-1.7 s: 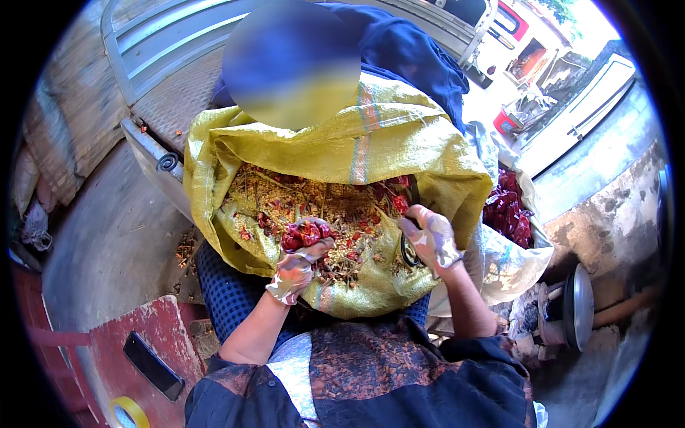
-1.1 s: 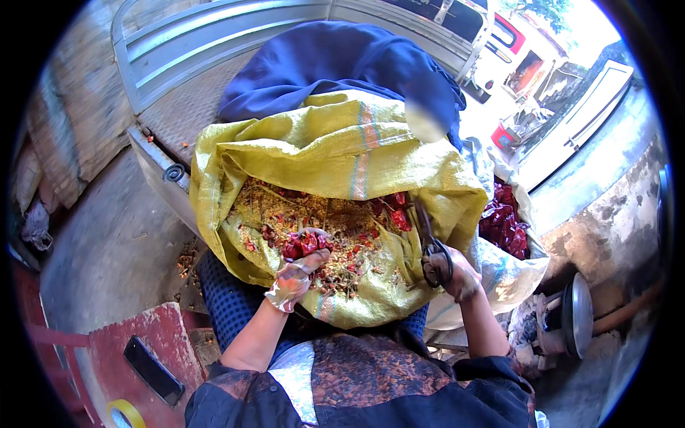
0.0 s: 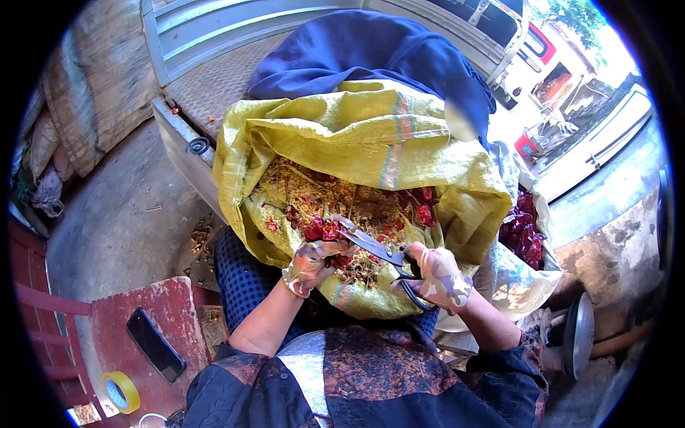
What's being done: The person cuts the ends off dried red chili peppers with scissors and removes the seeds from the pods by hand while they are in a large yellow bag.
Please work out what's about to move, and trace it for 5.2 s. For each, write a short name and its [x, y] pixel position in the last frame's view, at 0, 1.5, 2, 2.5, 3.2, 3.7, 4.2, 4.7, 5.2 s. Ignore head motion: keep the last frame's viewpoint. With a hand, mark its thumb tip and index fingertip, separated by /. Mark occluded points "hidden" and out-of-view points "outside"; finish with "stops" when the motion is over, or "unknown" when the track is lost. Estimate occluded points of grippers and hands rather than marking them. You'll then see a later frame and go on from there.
black-handled scissors: [390, 257] [435, 246] [405, 232] [429, 246] stops
bunch of dried red chilies: [324, 231] [312, 231] [291, 229] [279, 232] [266, 239] [298, 245] [320, 246] [324, 242] [323, 237]
dried red chili pod: hidden hidden hidden hidden hidden hidden [374, 185] [367, 230] [349, 224]
left hand: [337, 250]/[341, 232] [301, 226]/[317, 211] [266, 219]/[290, 200] [249, 219]/[275, 199] [238, 228]/[260, 204] [279, 237]/[307, 215] [311, 238]/[335, 227] [319, 234]/[338, 225] [341, 257]/[340, 231]
right hand: [394, 291]/[408, 264] [434, 273]/[445, 256] [397, 254]/[408, 225] [352, 275]/[349, 252] [334, 252]/[328, 250] [394, 155]/[408, 122] [382, 201]/[373, 173] [389, 227]/[378, 214] [372, 250]/[372, 233]

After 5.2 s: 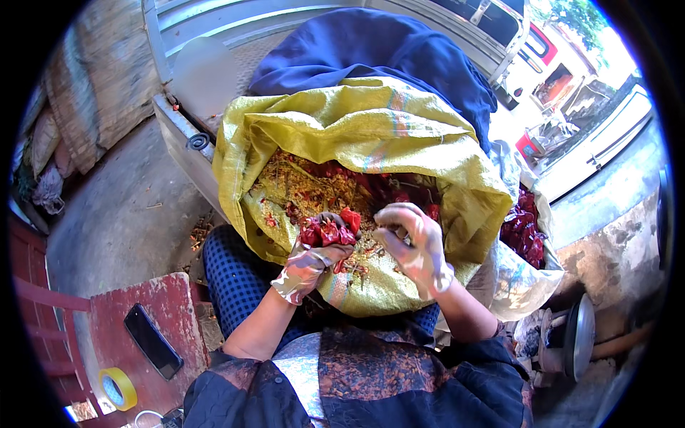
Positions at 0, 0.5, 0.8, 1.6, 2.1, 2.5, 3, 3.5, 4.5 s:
bunch of dried red chilies: [323, 233] [325, 238] [334, 246] [533, 209] hidden hidden hidden hidden hidden
small bright red chili: hidden [435, 213] [435, 213] [435, 213] [435, 213] [437, 212] [376, 243] [364, 242] [356, 244]
left hand: [341, 253]/[340, 227] [343, 258]/[344, 205] [346, 258]/[355, 221] [345, 225]/[378, 217] [352, 233]/[379, 222] [354, 240]/[373, 222] [368, 250]/[377, 246] [358, 250]/[370, 238] [350, 255]/[355, 241]
right hand: [373, 246]/[372, 229] [344, 271]/[364, 220] [346, 276]/[348, 225] [529, 208]/[549, 201] [457, 203]/[458, 192] [425, 220]/[433, 202] [373, 255]/[374, 230] [372, 258]/[371, 241] [371, 230]/[370, 233]

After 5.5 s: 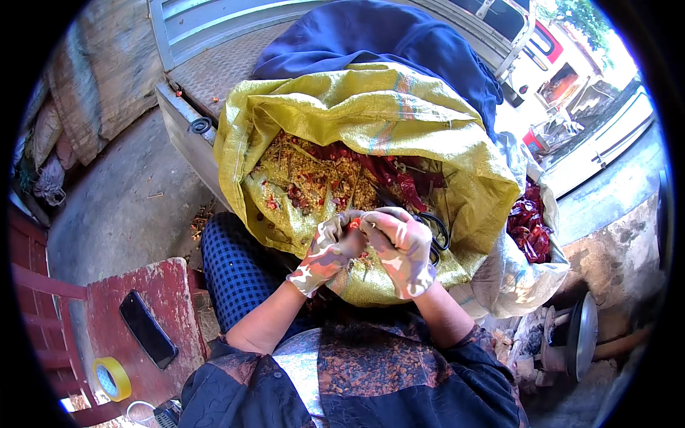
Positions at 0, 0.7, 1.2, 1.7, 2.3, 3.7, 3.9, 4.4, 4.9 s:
bunch of dried red chilies: hidden hidden hidden hidden hidden [343, 229] [347, 233] [347, 228] [345, 250]
left hand: [361, 237]/[363, 218] [359, 235]/[362, 224] [354, 236]/[357, 224] [348, 232]/[358, 228] [343, 229]/[348, 239] [345, 235]/[351, 230] [354, 234]/[361, 224] [361, 239]/[363, 237] [347, 229]/[359, 236]
right hand: [366, 230]/[364, 219] [363, 226]/[361, 219] [360, 225]/[361, 218] [360, 217]/[367, 226] [383, 191]/[385, 200] [367, 239]/[374, 226] [362, 224]/[366, 210] [370, 213]/[367, 217] [362, 225]/[362, 220]

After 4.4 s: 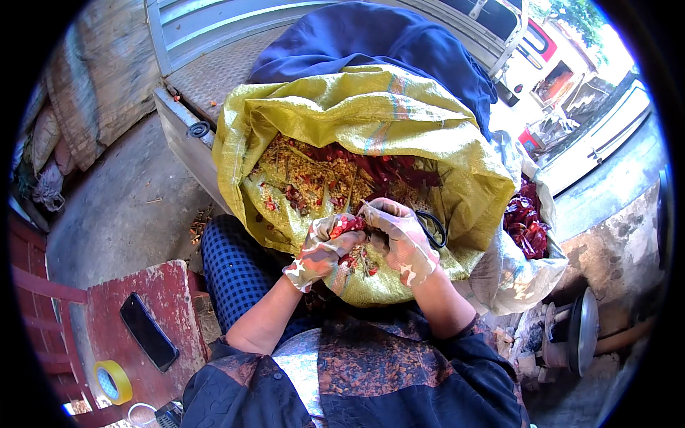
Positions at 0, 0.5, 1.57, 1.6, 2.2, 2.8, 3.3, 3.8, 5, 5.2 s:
bunch of dried red chilies: [346, 227] [343, 248] [308, 219] [309, 219] [338, 219] [335, 224] [334, 219] [341, 213] [306, 211] [309, 215]
left hand: [360, 237]/[361, 235] [345, 227]/[357, 234] [316, 206]/[315, 214] [316, 206]/[315, 214] [347, 234]/[354, 227] [352, 232]/[343, 214] [349, 243]/[353, 225] [348, 229]/[354, 215] [309, 220]/[326, 185] [319, 231]/[323, 197]
right hand: [368, 211]/[364, 216] [360, 223]/[360, 219] [376, 221]/[368, 199] [375, 220]/[367, 199] [362, 219]/[365, 221] [360, 220]/[362, 210] [366, 217]/[365, 209] [375, 205]/[379, 203] [363, 242]/[361, 245] [429, 188]/[426, 173]

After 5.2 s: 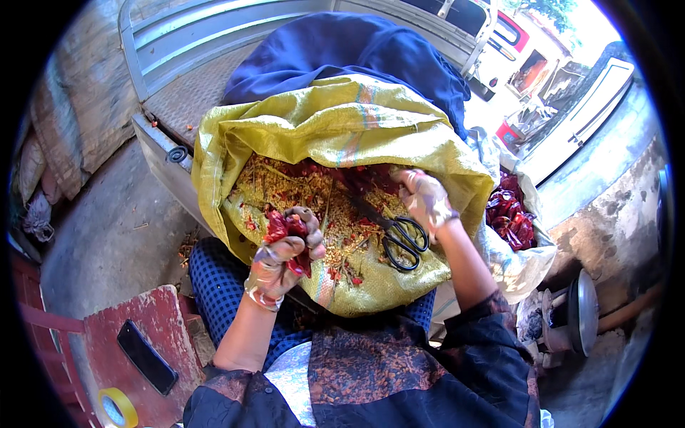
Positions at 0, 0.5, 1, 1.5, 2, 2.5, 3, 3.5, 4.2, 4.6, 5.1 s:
bunch of dried red chilies: [287, 232] [293, 235] [324, 236] [322, 241] [318, 244] [276, 233] [289, 237] [321, 255] [326, 244] [326, 245] [322, 257]
left hand: [297, 247]/[299, 213] [309, 244]/[310, 219] [339, 260]/[343, 232] [342, 256]/[346, 237] [335, 249]/[340, 247] [286, 234]/[290, 232] [301, 240]/[306, 231] [343, 263]/[335, 255] [348, 263]/[344, 223] [343, 261]/[346, 241] [328, 259]/[341, 254]
right hand: [406, 193]/[402, 178] [402, 208]/[401, 204] [352, 232]/[343, 216] [347, 244]/[343, 233] [356, 215]/[353, 219] [368, 236]/[357, 224] [385, 196]/[387, 184] [358, 248]/[358, 249] [349, 244]/[342, 231] [343, 226]/[341, 231] [340, 242]/[333, 234]

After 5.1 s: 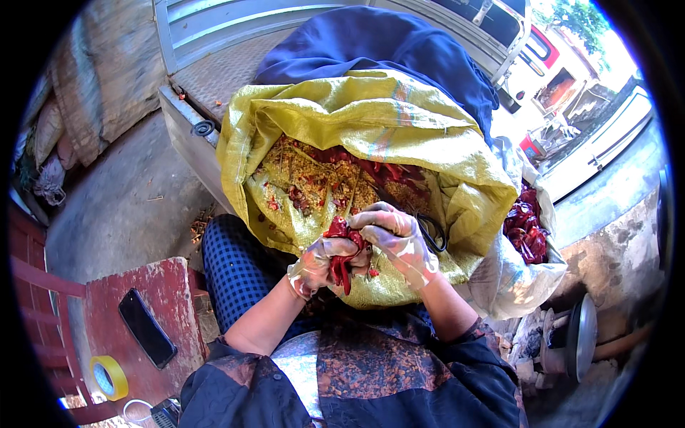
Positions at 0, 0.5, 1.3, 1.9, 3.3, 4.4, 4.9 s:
bunch of dried red chilies: [342, 244] [342, 240] [347, 241] [338, 227] [541, 194] hidden hidden
long dried red chili: hidden hidden hidden hidden hidden [392, 183] [352, 202]
left hand: [349, 247]/[362, 244] [351, 245]/[362, 245] [358, 254]/[361, 231] [349, 236]/[346, 219] [341, 226]/[364, 199] [343, 218]/[365, 205] [351, 219]/[364, 212]
right hand: [363, 232]/[357, 222] [362, 219]/[360, 223] [366, 231]/[369, 235] [404, 185]/[394, 195] [532, 191]/[548, 187] [412, 201]/[410, 185] [389, 236]/[386, 216]

